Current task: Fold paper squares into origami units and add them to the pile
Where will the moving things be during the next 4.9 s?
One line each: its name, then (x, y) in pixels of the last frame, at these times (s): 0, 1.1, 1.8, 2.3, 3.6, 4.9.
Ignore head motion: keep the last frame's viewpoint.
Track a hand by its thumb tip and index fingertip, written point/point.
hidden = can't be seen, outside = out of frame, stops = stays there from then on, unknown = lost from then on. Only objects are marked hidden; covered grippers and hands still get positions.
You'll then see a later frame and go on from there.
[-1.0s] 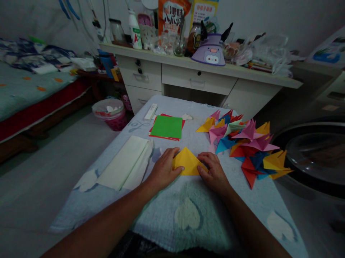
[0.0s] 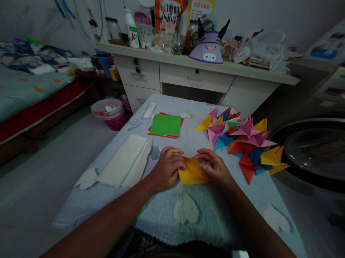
yellow paper square being folded: (192, 171) (192, 162) (188, 164) (189, 160) (187, 160) (192, 171)
left hand: (176, 169)/(184, 172) (175, 170)/(178, 172) (175, 172)/(181, 167) (180, 165)/(179, 161) (178, 162)/(177, 149) (190, 164)/(190, 168)
right hand: (200, 166)/(198, 153) (208, 157)/(203, 154) (200, 170)/(194, 167) (198, 164)/(198, 162) (198, 163)/(199, 159) (196, 167)/(196, 172)

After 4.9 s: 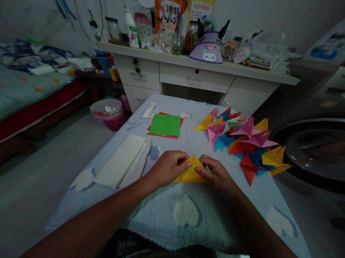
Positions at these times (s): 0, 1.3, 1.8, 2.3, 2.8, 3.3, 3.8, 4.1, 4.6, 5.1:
yellow paper square being folded: (191, 172) (189, 177) (189, 177) (189, 177) (190, 174) (185, 165) (185, 159) (188, 159) (186, 159) (183, 157)
left hand: (190, 164)/(190, 168) (191, 164)/(189, 170) (191, 164)/(191, 169) (191, 164)/(190, 169) (190, 166)/(189, 169) (183, 158)/(180, 161) (176, 153)/(176, 155) (180, 154)/(181, 154) (179, 154)/(180, 154) (186, 178)/(186, 171)
right hand: (196, 167)/(196, 173) (194, 167)/(196, 173) (194, 167)/(197, 173) (194, 167)/(197, 174) (193, 167)/(194, 171) (197, 167)/(199, 170) (200, 163)/(201, 159) (204, 160)/(204, 156) (192, 170)/(184, 168) (193, 170)/(184, 168)

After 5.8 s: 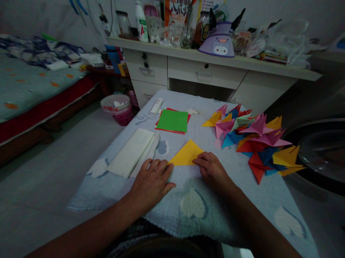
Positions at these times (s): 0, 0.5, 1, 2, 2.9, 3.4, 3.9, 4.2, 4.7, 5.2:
yellow paper square being folded: (189, 154) (189, 154) (188, 153) (191, 155) (192, 155) (195, 154) (197, 154) (195, 156) stops
left hand: (173, 183)/(173, 167) (176, 179)/(172, 172) (193, 185)/(191, 170) (174, 185)/(174, 170) (173, 171)/(176, 163) (186, 159)/(186, 139) (183, 165)/(189, 164) (177, 171)/(187, 169) (176, 165)/(181, 166) (181, 167)/(183, 168)
right hand: (201, 165)/(191, 162) (200, 165)/(191, 163) (195, 162)/(193, 157) (215, 161)/(221, 141) (219, 157)/(216, 146) (211, 163)/(210, 156) (212, 167)/(206, 153) (219, 166)/(209, 156) (215, 164)/(210, 165) (203, 175)/(201, 161)

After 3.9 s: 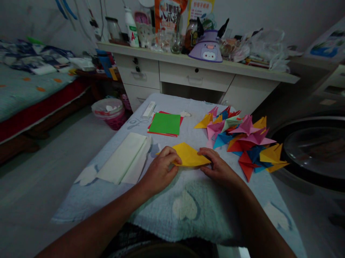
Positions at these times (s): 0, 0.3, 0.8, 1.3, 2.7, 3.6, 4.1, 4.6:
left hand: (175, 167)/(181, 166) (169, 174)/(178, 171) (168, 168)/(173, 169) (173, 169)/(175, 171) (167, 167)/(168, 167) (167, 164)/(167, 164) (166, 163)/(167, 164) (181, 175)/(184, 173)
right hand: (204, 168)/(198, 154) (210, 167)/(201, 158) (206, 165)/(202, 166) (195, 177)/(193, 162) (193, 169)/(192, 170) (195, 164)/(198, 168) stops

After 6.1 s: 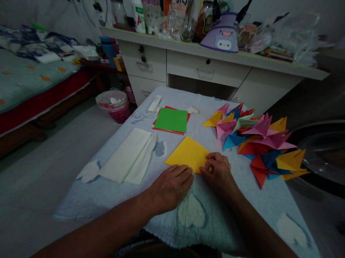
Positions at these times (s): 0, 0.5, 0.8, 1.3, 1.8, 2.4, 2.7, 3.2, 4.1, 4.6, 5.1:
left hand: (191, 185)/(195, 180) (190, 185)/(194, 182) (190, 186)/(193, 182) (189, 185)/(194, 182) (189, 183)/(194, 177) (189, 182)/(193, 173) (188, 183)/(193, 174) (189, 181)/(193, 173) (176, 189)/(180, 174) (172, 184)/(175, 174) (165, 163)/(167, 163)
right hand: (203, 167)/(205, 172) (203, 168)/(206, 173) (202, 169)/(206, 173) (203, 166)/(205, 173) (203, 166)/(205, 172) (203, 165)/(206, 171) (203, 166)/(207, 162) (199, 172)/(191, 170) (197, 172)/(191, 170) stops

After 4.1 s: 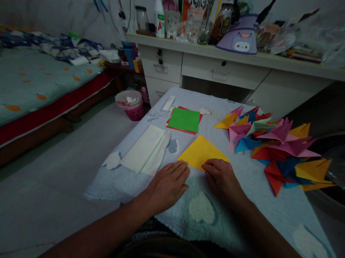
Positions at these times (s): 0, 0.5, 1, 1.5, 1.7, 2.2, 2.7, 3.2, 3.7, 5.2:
left hand: (187, 185)/(190, 172) (183, 180)/(186, 171) (177, 160)/(179, 160) (175, 156)/(177, 160) (177, 158)/(181, 157) (191, 197)/(193, 173) (185, 195)/(186, 168) (193, 195)/(198, 183) (197, 188)/(196, 169) (193, 189)/(199, 171)
right hand: (207, 172)/(201, 169) (207, 172)/(201, 168) (206, 172)/(201, 169) (207, 172)/(201, 169) (207, 172)/(201, 169) (207, 172)/(201, 168) (208, 172)/(201, 168) (205, 174)/(199, 166) (196, 184)/(195, 166) (222, 176)/(218, 168)

